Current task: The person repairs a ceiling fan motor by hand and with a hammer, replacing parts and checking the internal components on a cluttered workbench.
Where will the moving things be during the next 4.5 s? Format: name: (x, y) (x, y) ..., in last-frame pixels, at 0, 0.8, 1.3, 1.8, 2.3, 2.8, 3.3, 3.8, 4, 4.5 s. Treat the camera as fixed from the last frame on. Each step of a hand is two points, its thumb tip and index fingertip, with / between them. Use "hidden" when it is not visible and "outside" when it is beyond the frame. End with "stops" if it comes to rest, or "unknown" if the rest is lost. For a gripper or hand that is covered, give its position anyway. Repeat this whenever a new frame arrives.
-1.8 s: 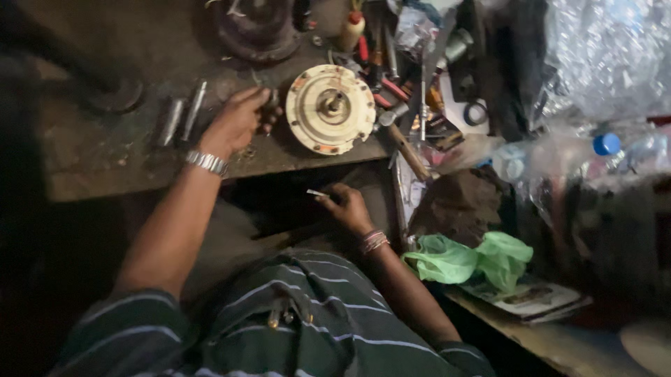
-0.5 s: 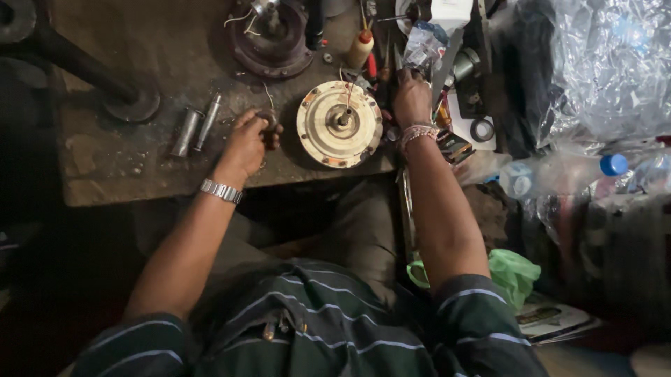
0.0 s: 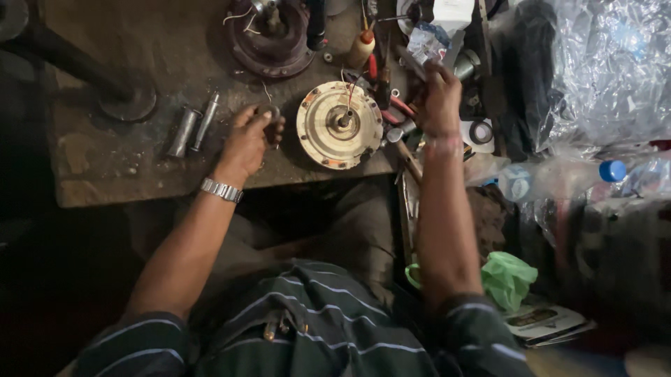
tapered steel punch: (414, 66) (311, 138) (307, 138) (304, 143) (319, 150) (318, 159) (318, 161) (315, 164) (316, 162) (312, 141)
dark hollow steel tube: (183, 131) (183, 131) (183, 131) (183, 131) (183, 131) (186, 128) (189, 125) (195, 128) (238, 128) (286, 126)
small round ball bearing: (270, 114) (284, 116) (288, 118) (287, 130) hidden hidden hidden hidden hidden (276, 137)
left hand: (269, 114)/(271, 110) (294, 126)/(285, 104) (294, 127)/(291, 105) (298, 145)/(288, 127) (255, 105)/(264, 115) (225, 103)/(223, 100) (201, 131)/(184, 125) (215, 137)/(200, 123) (244, 107)/(244, 109) (278, 111)/(285, 117)
right hand: (429, 70)/(422, 65) (328, 155)/(326, 139) (321, 158)/(317, 138) (321, 156)/(318, 143) (340, 161)/(339, 151) (339, 168)/(337, 160) (338, 170)/(336, 162) (336, 168)/(334, 160) (334, 167)/(334, 158) (328, 144)/(328, 137)

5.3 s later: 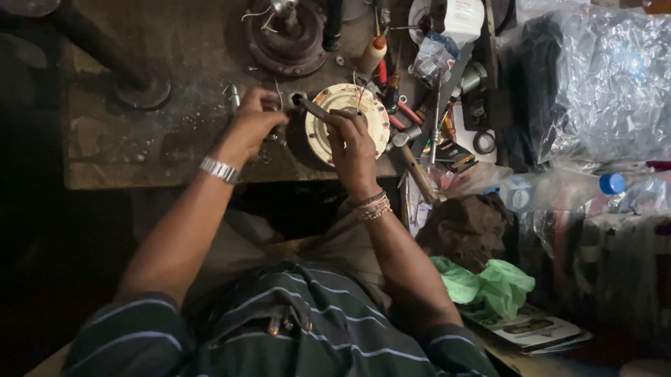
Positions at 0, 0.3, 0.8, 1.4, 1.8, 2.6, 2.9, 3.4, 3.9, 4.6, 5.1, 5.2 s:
ball-peen hammer with wooden handle: (413, 164) (413, 164) (413, 164) (413, 164) (413, 164) (413, 164) (409, 150) (417, 146) (372, 67) (338, 34) (435, 118) (441, 134)
tapered steel punch: (317, 110) (316, 112) (330, 104) (302, 86) (305, 82) (290, 70) (291, 65) (290, 68) (290, 71) (291, 74) (272, 68) (273, 69)
small round ball bearing: (282, 110) (282, 99) (294, 96) (293, 96) (296, 95) hidden hidden hidden hidden hidden hidden hidden
left hand: (288, 117)/(279, 92) (297, 108)/(284, 79) (305, 106)/(296, 77) (309, 103)/(300, 75) (310, 104)/(302, 78) (302, 89)/(299, 68) (301, 85)/(300, 75) (298, 85)/(296, 77) (298, 86)/(295, 78) (300, 85)/(294, 77) (293, 82)/(292, 75) (293, 81)/(293, 76)
right hand: (329, 127)/(326, 115) (331, 125)/(330, 115) (346, 114)/(350, 104) (310, 83)/(307, 61) (315, 80)/(308, 56) (292, 76)/(292, 38) (403, 134)/(420, 124) (418, 161)/(426, 146) (389, 122)/(410, 76) (353, 96)/(351, 49) (438, 150)/(447, 126) (439, 153)/(439, 127)

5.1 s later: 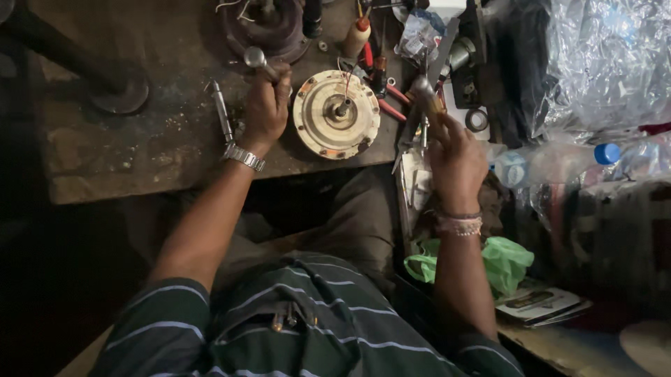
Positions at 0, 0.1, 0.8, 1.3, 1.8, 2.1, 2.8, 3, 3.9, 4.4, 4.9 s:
ball-peen hammer with wooden handle: (432, 108) (438, 123) (389, 120) (389, 120) (389, 120) (389, 120) (389, 120) (389, 120) (389, 120) (393, 121) (440, 84)
tapered steel punch: (264, 66) (265, 66) (301, 66) (345, 87) (321, 105) (328, 98) (297, 75) (296, 72) (294, 62) (299, 68) (293, 70)
small round ball bearing: hidden hidden hidden (288, 90) (267, 81) (280, 89) (290, 93) hidden hidden hidden hidden
left hand: (286, 79)/(285, 72) (287, 78)/(286, 73) (302, 101)/(290, 71) (304, 98)/(289, 71) (252, 68)/(273, 72) (297, 99)/(288, 77) (303, 105)/(294, 84) (302, 102)/(297, 82) (304, 87)/(300, 73) (306, 83)/(300, 70) (303, 85)/(296, 81)
right hand: (436, 140)/(444, 115) (437, 143)/(436, 117) (294, 70)/(297, 50) (356, 80)/(362, 74) (327, 103)/(333, 96) (340, 96)/(344, 89) (295, 83)/(296, 65) (284, 78)/(282, 60) (312, 82)/(321, 40) (377, 148)/(398, 127) (420, 112)/(433, 96)

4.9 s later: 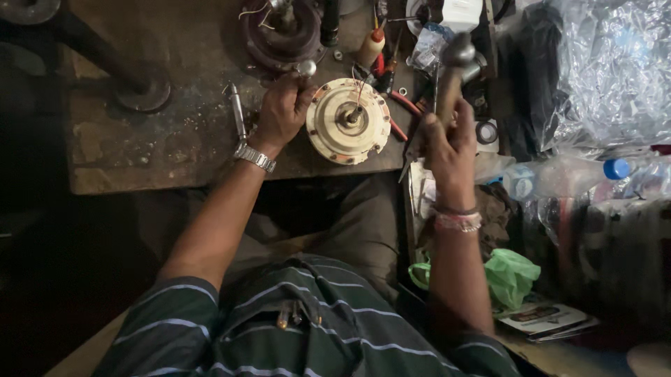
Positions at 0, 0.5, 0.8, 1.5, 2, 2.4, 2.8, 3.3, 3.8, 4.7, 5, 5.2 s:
ball-peen hammer with wooden handle: (450, 89) (344, 74) (345, 60) (422, 145) (412, 144) (412, 148) (412, 148) (412, 148) (413, 151) (421, 137) (438, 102) (376, 93)
tapered steel punch: (304, 73) (298, 79) (299, 71) (253, 62) (254, 65) (241, 61) (201, 116) (176, 121) stops
shiny cylindrical steel punch: (238, 113) (238, 113) (238, 113) (238, 113) (238, 113) (238, 113) (238, 113) (236, 119) (242, 122) (282, 68) (290, 71) (292, 73)
left hand: (314, 89)/(307, 85) (311, 85)/(305, 76) (309, 86)/(304, 77) (281, 73)/(290, 64) (279, 73)/(287, 64) (267, 68)/(278, 59) (203, 113)/(207, 99) (220, 138)/(244, 130) (229, 126)/(236, 113) (290, 82)/(284, 57) (299, 83)/(296, 63) (299, 85)/(293, 61)
right hand: (429, 117)/(442, 102) (352, 117)/(351, 65) (352, 106)/(349, 49) (419, 164)/(423, 139) (409, 166)/(415, 143) (391, 170)/(395, 151) (347, 211)/(342, 195) (354, 213)/(356, 193) (410, 172)/(415, 153) (427, 151)/(427, 136) (432, 137)/(450, 106) (393, 134)/(403, 89)

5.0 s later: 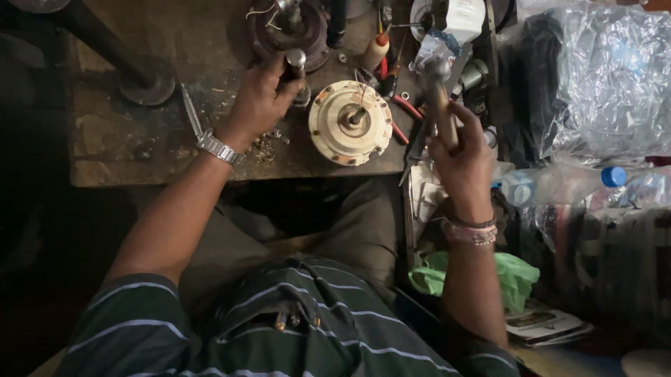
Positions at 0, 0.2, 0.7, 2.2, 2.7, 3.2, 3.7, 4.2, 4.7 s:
ball-peen hammer with wooden handle: (441, 103) (383, 90) (331, 33) (414, 150) stops
shiny cylindrical steel punch: (297, 67) (299, 69) (296, 71) hidden (213, 104) stops
dark hollow steel tube: (301, 101) (301, 101) (301, 101) (301, 101) (301, 101) (301, 101) (301, 101) (301, 101) (274, 104)
small round ball bearing: (302, 94) (302, 94) (302, 94) (302, 94) (232, 106) (245, 100) (250, 112) (312, 167) (323, 200)
left hand: (304, 81)/(303, 60) (304, 83)/(300, 58) (301, 88)/(296, 57) (232, 124)/(209, 91) (238, 119)/(224, 105) (248, 111)/(237, 87) (269, 112)/(259, 89) (320, 178)/(320, 159) (271, 127)/(265, 95)
right hand: (434, 138)/(452, 107) (396, 132)/(408, 88) (356, 98)/(362, 48) (412, 178)/(414, 160) (364, 196)/(357, 179) (338, 206)/(331, 193) (331, 209)/(323, 200) (326, 203)/(327, 176) (318, 215)/(321, 194)

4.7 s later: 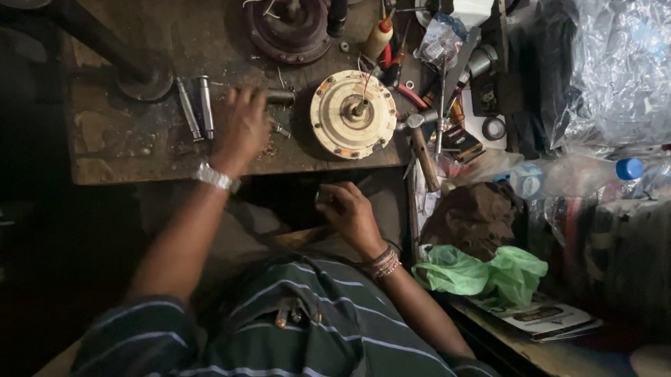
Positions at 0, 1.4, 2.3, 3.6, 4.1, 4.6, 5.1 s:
ball-peen hammer with wooden handle: (421, 148) (421, 148) (421, 148) (422, 138) (423, 140) (431, 135) (404, 195)
dark hollow steel tube: (275, 96) (295, 90) stops
small round ball bearing: (324, 196) (301, 78) stops
long thin chrome socket wrench: (440, 112) (440, 112) (444, 95) (477, 120) stops
left hand: (274, 120)/(267, 87) (303, 102)/(303, 61) (310, 95)/(302, 72) (312, 101)/(301, 70) (309, 104)/(296, 57) (255, 98)/(232, 73) (319, 146)/(314, 127)
right hand: (321, 209)/(324, 188) (308, 96)/(304, 82) (441, 132)/(454, 118) (416, 161)/(427, 148) (416, 162)/(428, 147) (436, 157)/(437, 137) (389, 212)/(396, 202)

